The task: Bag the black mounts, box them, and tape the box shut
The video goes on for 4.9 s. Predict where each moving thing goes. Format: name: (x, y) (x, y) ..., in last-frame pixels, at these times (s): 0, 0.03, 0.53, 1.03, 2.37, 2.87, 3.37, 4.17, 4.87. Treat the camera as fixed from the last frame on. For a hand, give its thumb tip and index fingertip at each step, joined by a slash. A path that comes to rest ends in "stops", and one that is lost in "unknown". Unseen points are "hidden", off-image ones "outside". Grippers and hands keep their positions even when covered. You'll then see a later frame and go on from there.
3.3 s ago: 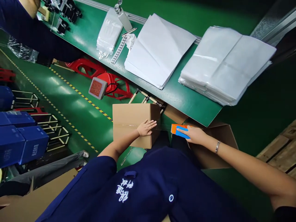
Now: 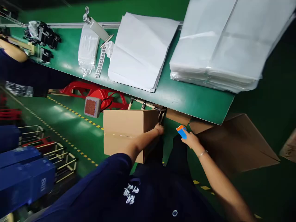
taped cardboard box: (129, 133) (129, 133) (107, 143) (107, 143) hidden (115, 144) (119, 135) stops
orange and blue tape dispenser: (183, 132) (183, 133) (152, 159) (143, 162) hidden (137, 204) (90, 177) (96, 152) (107, 159)
right hand: (182, 139)/(184, 129) (183, 140)/(186, 130) (147, 167)/(153, 156) (138, 171)/(149, 160) unknown

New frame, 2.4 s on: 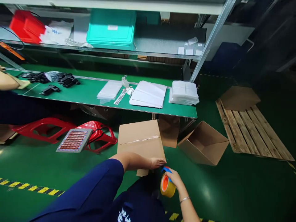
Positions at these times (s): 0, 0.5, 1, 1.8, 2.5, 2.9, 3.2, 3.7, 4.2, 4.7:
taped cardboard box: hidden (139, 146) (137, 142) (137, 142) (136, 143) (132, 144) (139, 143) (145, 137) (152, 139) (149, 143)
orange and blue tape dispenser: hidden (177, 202) (124, 175) (111, 164) (111, 189) (138, 199) (176, 125) (174, 107) stops

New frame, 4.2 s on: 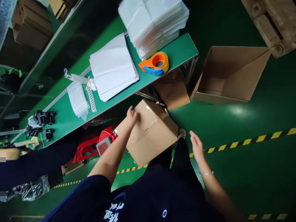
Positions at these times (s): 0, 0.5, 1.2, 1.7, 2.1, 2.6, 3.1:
taped cardboard box: (147, 132) (148, 135) (145, 131) (139, 135) (138, 136) (132, 146) (132, 146)
left hand: (137, 113)/(133, 106) (147, 100)/(146, 100) (138, 142)/(135, 137) (131, 144)/(126, 139) (124, 135)/(123, 132) (136, 170)/(136, 169) (140, 159)/(139, 154)
right hand: (189, 134)/(187, 129) (175, 135)/(174, 131) (144, 102)/(143, 100) unknown

